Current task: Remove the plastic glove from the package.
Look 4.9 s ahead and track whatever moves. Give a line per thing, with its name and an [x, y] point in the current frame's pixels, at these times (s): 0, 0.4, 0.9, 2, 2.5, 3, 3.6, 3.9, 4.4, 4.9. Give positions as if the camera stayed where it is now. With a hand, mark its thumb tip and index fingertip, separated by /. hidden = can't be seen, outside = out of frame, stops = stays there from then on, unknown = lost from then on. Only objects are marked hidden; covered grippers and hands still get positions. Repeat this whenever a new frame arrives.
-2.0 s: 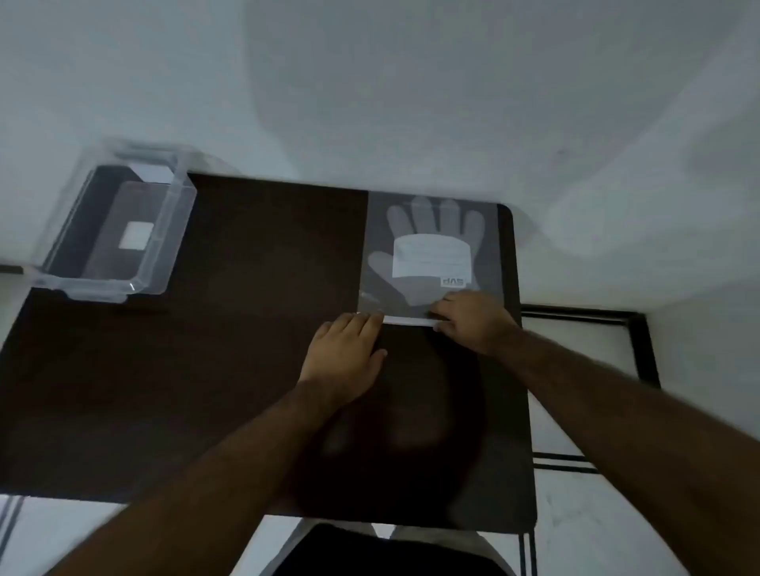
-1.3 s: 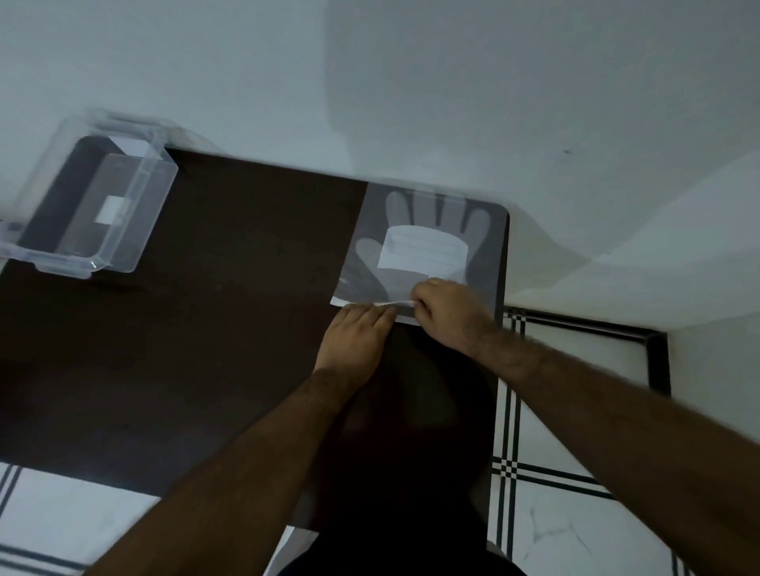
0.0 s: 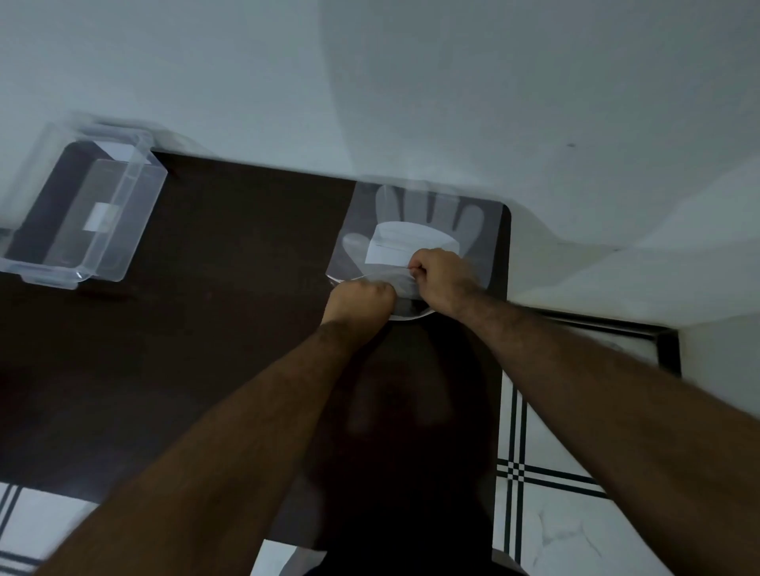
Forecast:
translucent zip bag with white label: [416, 246] [415, 243] [412, 243] [408, 259] [402, 265] [348, 316] stops
clear disposable plastic glove: [413, 247] [413, 247] [412, 246] [395, 291] [374, 370] [349, 417] [341, 425] [342, 434] [346, 430] [344, 425]
left hand: [385, 300]/[382, 298] [377, 310]/[379, 301] [388, 300]/[388, 292] [377, 361]/[381, 350] [336, 454]/[341, 438] [290, 512]/[295, 504] [242, 549]/[261, 516] [218, 555]/[214, 560] [223, 522]/[222, 520] [259, 501]/[264, 496]
right hand: [417, 269]/[413, 274] [415, 268]/[412, 273] [410, 266]/[410, 271] [399, 251]/[400, 224] [384, 268]/[388, 241] [333, 442]/[336, 416] [300, 507]/[315, 474] [253, 527]/[277, 515] [269, 501]/[279, 503] [284, 490]/[281, 501]

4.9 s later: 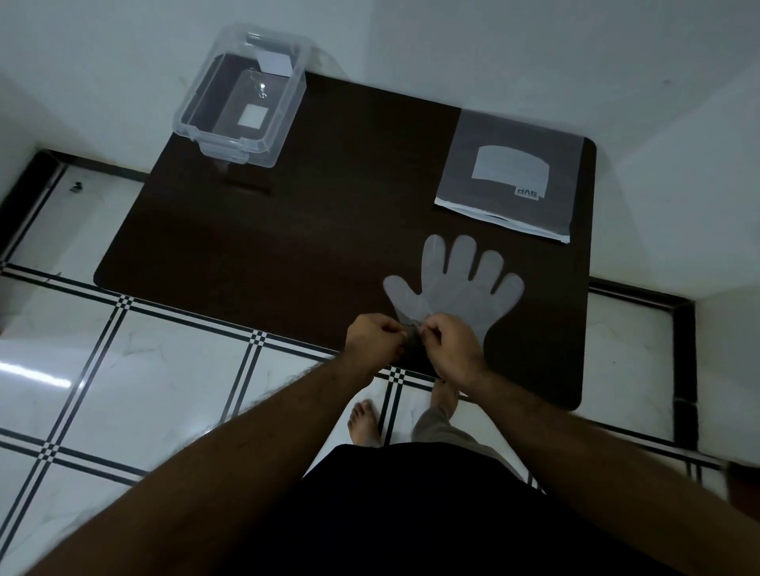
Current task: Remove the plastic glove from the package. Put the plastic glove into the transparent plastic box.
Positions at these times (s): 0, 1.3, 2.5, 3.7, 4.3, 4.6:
clear disposable plastic glove: [455, 299] [471, 295] [657, 165] [424, 42] [248, 31] outside
clear disposable plastic glove: hidden [449, 329] [448, 301] stops
left hand: [402, 335]/[406, 332] [449, 332]/[452, 315] [649, 79]/[668, 28] outside outside outside
right hand: [421, 329]/[420, 336] [498, 297]/[486, 304] [711, 50]/[710, 71] outside outside outside

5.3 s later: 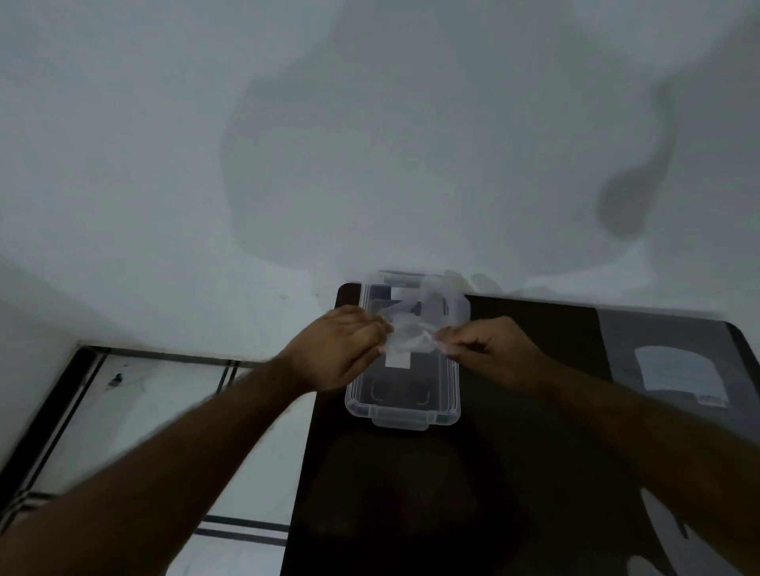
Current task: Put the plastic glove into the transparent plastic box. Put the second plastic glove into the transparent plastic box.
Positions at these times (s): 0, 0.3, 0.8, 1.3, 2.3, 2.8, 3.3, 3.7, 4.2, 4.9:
clear disposable plastic glove: [419, 312] [408, 336] [408, 259] [412, 292] [402, 351] [402, 350] [404, 352] [402, 359] stops
clear disposable plastic glove: [689, 552] [689, 552] [689, 552] [689, 552] [689, 552] [689, 552] [689, 552] [689, 552] [695, 568] outside
left hand: [381, 348]/[383, 338] [379, 372]/[379, 366] [377, 224]/[372, 231] [378, 331]/[372, 329] [381, 387]/[373, 381] [385, 396]/[360, 380] [386, 389]/[367, 376] [483, 476]/[467, 471] outside outside
right hand: [445, 352]/[436, 343] [432, 373]/[423, 369] [433, 236]/[432, 238] [423, 334]/[420, 331] [425, 389]/[424, 381] [430, 396]/[428, 387] [431, 387]/[423, 380] [524, 490]/[505, 468] outside outside

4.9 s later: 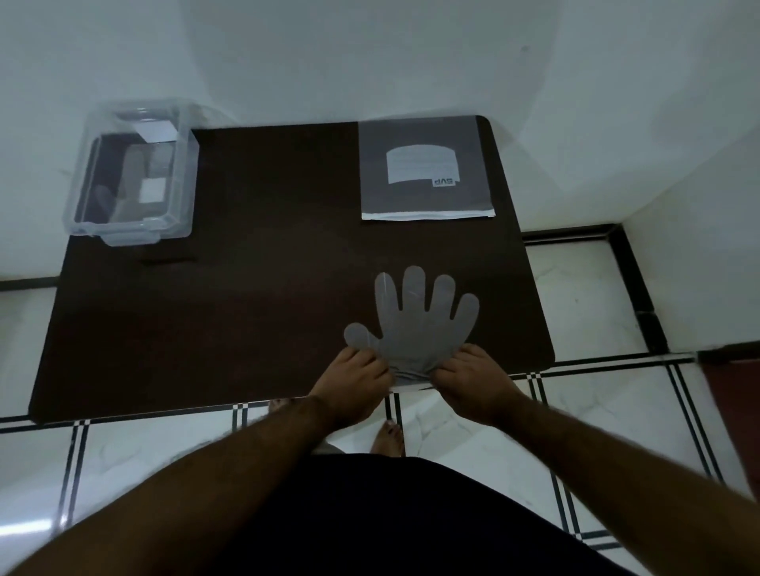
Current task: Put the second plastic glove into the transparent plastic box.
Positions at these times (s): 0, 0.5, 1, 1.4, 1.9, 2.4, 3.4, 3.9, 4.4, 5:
clear disposable plastic glove: [416, 333] [278, 363] outside outside outside outside outside outside outside outside
left hand: [382, 394]/[386, 381] [307, 306]/[307, 314] [61, 141]/[72, 153] outside outside outside/[28, 110] [117, 202]/[129, 198] [115, 208]/[137, 204] [110, 210]/[140, 211] [103, 210]/[127, 206]
right hand: [437, 390]/[435, 385] [366, 295]/[363, 294] [148, 122]/[147, 112] [40, 29]/[40, 24] outside [96, 109]/[84, 101] [170, 203]/[169, 206] [154, 195]/[157, 193] [158, 194]/[156, 166] [161, 217]/[169, 213]

